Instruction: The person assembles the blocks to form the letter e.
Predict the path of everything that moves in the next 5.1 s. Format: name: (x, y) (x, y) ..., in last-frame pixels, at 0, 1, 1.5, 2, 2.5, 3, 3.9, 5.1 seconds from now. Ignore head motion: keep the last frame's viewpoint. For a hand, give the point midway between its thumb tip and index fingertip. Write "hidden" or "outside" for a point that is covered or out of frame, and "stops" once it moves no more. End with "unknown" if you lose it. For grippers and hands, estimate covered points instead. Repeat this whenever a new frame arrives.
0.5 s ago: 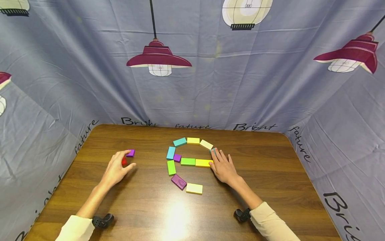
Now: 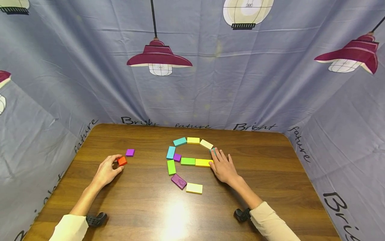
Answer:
small red block: (122, 161) (178, 166) (202, 183) (206, 188) stops
left hand: (124, 162) (180, 168) (204, 185) (209, 190) (208, 191) (208, 192) (207, 190) (134, 154)

